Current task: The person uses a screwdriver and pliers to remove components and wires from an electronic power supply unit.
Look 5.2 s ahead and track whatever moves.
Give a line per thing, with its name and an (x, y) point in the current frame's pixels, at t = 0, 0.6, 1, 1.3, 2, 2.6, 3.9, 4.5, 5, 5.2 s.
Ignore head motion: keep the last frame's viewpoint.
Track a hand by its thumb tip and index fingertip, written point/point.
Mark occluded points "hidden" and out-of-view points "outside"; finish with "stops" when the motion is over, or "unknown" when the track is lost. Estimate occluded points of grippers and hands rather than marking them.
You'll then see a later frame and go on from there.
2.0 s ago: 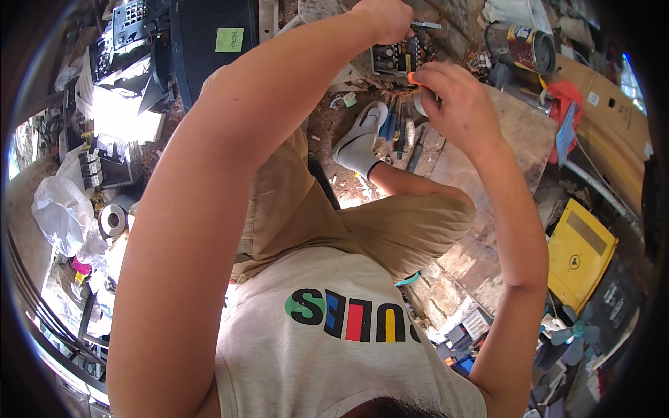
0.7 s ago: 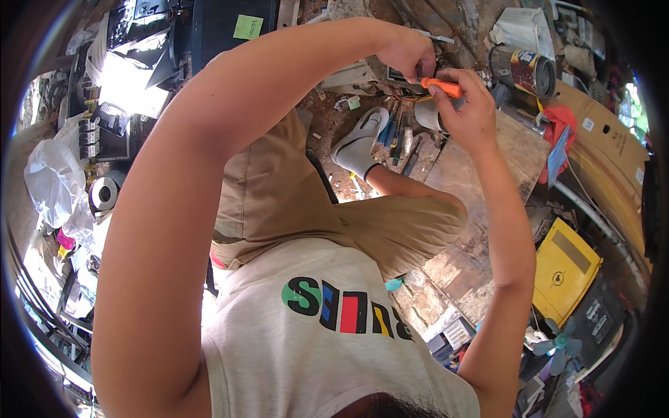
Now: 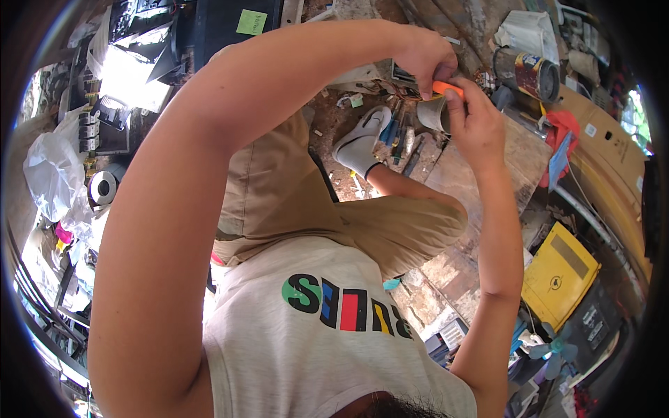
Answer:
orange-handled screwdriver: (441, 88) (439, 88) (439, 88) (438, 91) (439, 91) (472, 103) (475, 129) (412, 106) (471, 124) (458, 120)
grey metal power supply casing: (403, 71) (404, 71) (404, 71) (402, 72) (403, 75) (419, 57) (432, 70) (441, 63) (444, 71) (443, 54)
circuit board with coloured wires: (406, 79) (407, 80) (406, 78) (406, 81) (405, 82) (420, 63) (434, 96) (424, 87) (430, 105) (424, 98)
left hand: (422, 92)/(434, 80) (419, 103)/(430, 87) (420, 103)/(432, 86) (426, 104)/(440, 86) (424, 102)/(433, 87) (444, 50)/(441, 25) (439, 66)/(430, 55) (454, 76)/(442, 44) (431, 81)/(471, 49) (435, 76)/(447, 24)
right hand: (453, 103)/(453, 86) (438, 98)/(440, 86) (436, 97)/(439, 80) (444, 96)/(444, 81) (445, 100)/(447, 88) (491, 120)/(494, 116) (468, 135)/(479, 127) (410, 121)/(420, 111) (468, 137)/(474, 129) (450, 128)/(448, 117)

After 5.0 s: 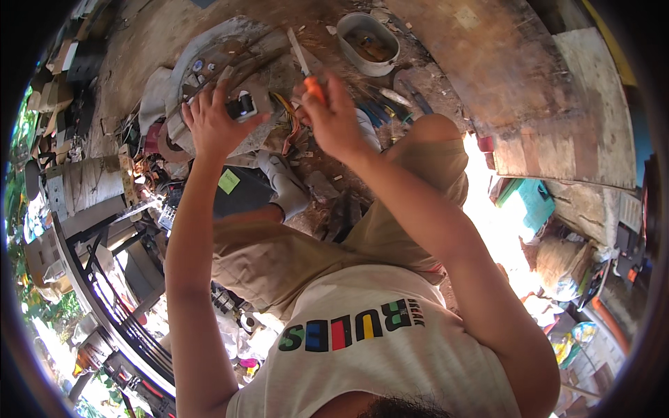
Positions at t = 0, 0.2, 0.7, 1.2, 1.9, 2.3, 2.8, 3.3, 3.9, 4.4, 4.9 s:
orange-handled screwdriver: (308, 76) (320, 78) (455, 110) (427, 141) hidden hidden hidden hidden hidden hidden hidden
grey metal power supply casing: (249, 102) (240, 96) (255, 93) (252, 103) (250, 102) (251, 100) (243, 108) (238, 117) (232, 126) (236, 140) (248, 158)
circuit board with coloured wires: (285, 115) (284, 114) (288, 109) (288, 101) (288, 102) (287, 100) (277, 111) (272, 112) (268, 118) (269, 122) (281, 149)
long dark metal bar tool: hidden hidden hidden hidden (467, 83) (329, 56) (280, 81) (288, 57) (289, 115) (312, 103) (269, 97)
left hand: (260, 113)/(225, 78) (257, 107)/(215, 91) (258, 111)/(245, 64) (252, 126)/(230, 86) (255, 118)/(237, 86) (265, 110)/(238, 78) (257, 116)/(231, 87) (244, 127)/(218, 99) (236, 139)/(203, 117) (245, 159)/(212, 136) (228, 182)/(206, 167)
right hand: (307, 95)/(314, 74) (308, 103)/(314, 89) (449, 111)/(453, 115) (399, 129)/(402, 117) (474, 120)/(465, 112) (328, 111)/(324, 97) (298, 118)/(303, 119) (299, 104)/(300, 98) (310, 130)/(310, 117) (325, 130)/(328, 131) (281, 138)/(286, 122)

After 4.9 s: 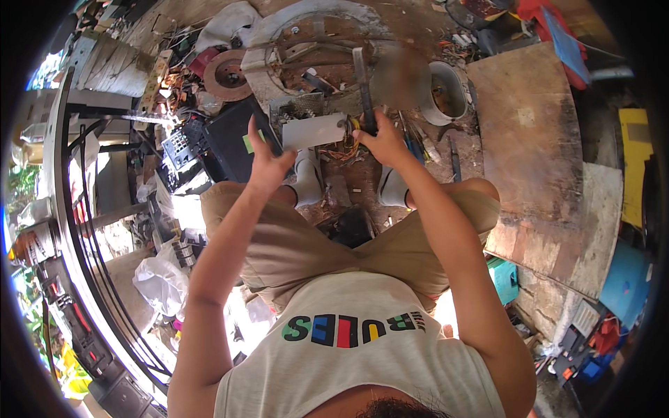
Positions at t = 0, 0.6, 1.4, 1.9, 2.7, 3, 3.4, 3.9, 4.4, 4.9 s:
grey metal power supply casing: (313, 132) (318, 131) (323, 108) (303, 106) (297, 102) (299, 114) (317, 119) (334, 111) (296, 83) (303, 98)
circuit board with coloured wires: (347, 141) (323, 134) (333, 115) (311, 111) (302, 107) (312, 125) (326, 119) (344, 114) (302, 92) (306, 114)
long dark metal bar tool: (364, 92) (390, 118) (440, 42) (418, 75) (437, 86) (368, 77) (359, 73) (385, 65) (511, 120) (411, 210)
left hand: (293, 143)/(272, 116) (312, 151)/(304, 140) (300, 152)/(295, 110) (286, 150)/(261, 110) (263, 143)/(246, 107) (323, 155)/(260, 116) (325, 166)/(272, 119) (342, 162)/(294, 116) (287, 110)/(272, 77) (287, 108)/(281, 75)
right hand: (355, 132)/(364, 121) (380, 139)/(385, 128) (431, 122)/(418, 96) (392, 143)/(398, 116) (359, 162)/(406, 124) (314, 170)/(361, 141) (317, 154)/(359, 133) (340, 148)/(373, 127) (502, 126)/(508, 125) (414, 228)/(419, 224)

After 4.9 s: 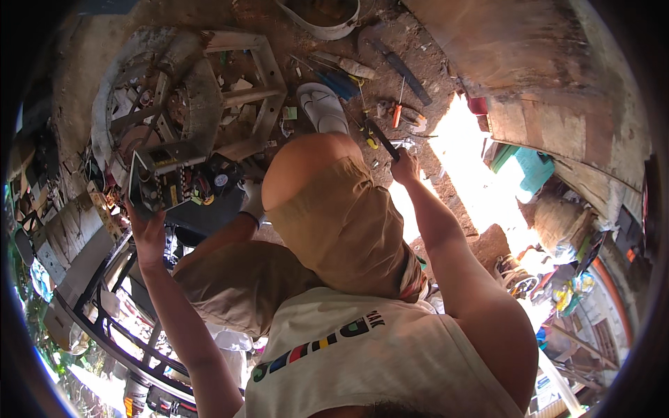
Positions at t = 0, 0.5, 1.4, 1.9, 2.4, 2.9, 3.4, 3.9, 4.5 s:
grey metal power supply casing: (165, 178) (158, 174) (169, 155) (161, 146) (159, 146) (157, 143) (168, 141) stops
circuit board with coloured wires: (180, 186) (169, 181) (176, 157) (169, 149) (166, 149) (165, 145) (181, 149) (180, 147) (179, 153)
yellow and black pliers: (412, 118) (397, 117) (178, 131) (130, 154) (132, 153) (138, 122) (163, 119) (160, 103) (172, 113)
left hand: (158, 212)/(135, 181) (158, 201)/(125, 188) (173, 164)/(138, 156) (172, 156)/(138, 152) (171, 156)/(138, 151) (169, 154)/(138, 152) (160, 156)/(137, 151) (149, 154)/(137, 149) (153, 155)/(142, 150)
right hand: (396, 158)/(400, 150) (409, 115)/(421, 102) (320, 86)/(316, 68) (138, 98)/(141, 89) (131, 98)/(128, 97) (138, 69)/(122, 76) (184, 138)/(197, 90) (177, 104)/(182, 91) (187, 100)/(191, 87)

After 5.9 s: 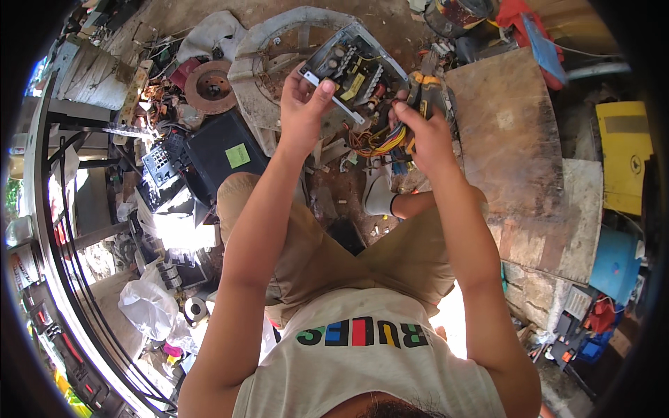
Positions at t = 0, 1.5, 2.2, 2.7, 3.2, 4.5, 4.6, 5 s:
grey metal power supply casing: (353, 71) (340, 52) (330, 49) (336, 48) (332, 52) (335, 70) (335, 70) (274, 66)
circuit board with coloured wires: (356, 78) (340, 60) (334, 59) (338, 58) (334, 61) (345, 75) (346, 76) (396, 78)
yellow and black pliers: (420, 96) (382, 86) (383, 83) (381, 82) (424, 83) (431, 55) (435, 50) (480, 40)
left hand: (330, 81)/(315, 66) (333, 77)/(302, 50) (350, 89)/(295, 54) (354, 93)/(299, 57) (322, 69)/(293, 57) (258, 83)/(377, 67) (266, 78)/(380, 65) (213, 88)/(291, 39)
right hand: (400, 104)/(398, 96) (405, 106)/(385, 110) (409, 91)/(385, 102) (392, 82)/(365, 101) (405, 105)/(416, 96) (428, 74)/(409, 65) (431, 77)/(409, 67) (489, 76)/(459, 66)

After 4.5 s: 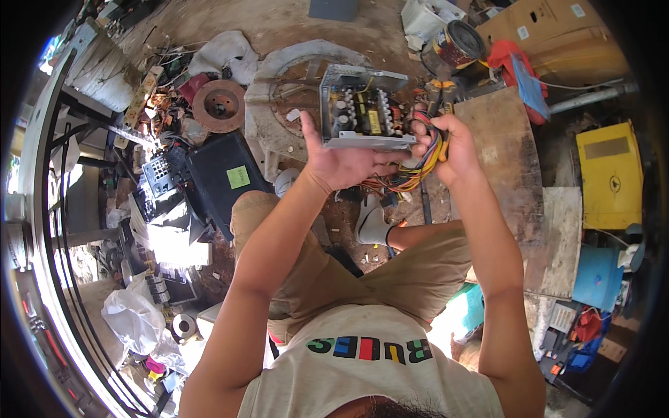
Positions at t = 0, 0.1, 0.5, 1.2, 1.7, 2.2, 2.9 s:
grey metal power supply casing: (361, 108) (363, 108) (310, 97) (314, 93) (318, 115) (322, 95) (197, 275)
circuit board with coloured wires: (368, 113) (370, 114) (410, 120) (512, 171) (500, 86) hidden hidden
yellow and black pliers: (439, 102) (444, 98) (480, 92) (549, 161) (537, 96) (503, 216) hidden
left hand: (293, 110)/(394, 109) (302, 106)/(398, 107) (253, 105)/(325, 74) (277, 94)/(325, 80) (287, 115)/(322, 107) (273, 86)/(331, 83) (183, 274)/(196, 277)
right hand: (436, 118)/(420, 109) (438, 121)/(420, 111) (485, 122)/(461, 113) (536, 170)/(535, 165) (543, 77)/(536, 78) (500, 216)/(496, 213) (458, 256)/(453, 259)

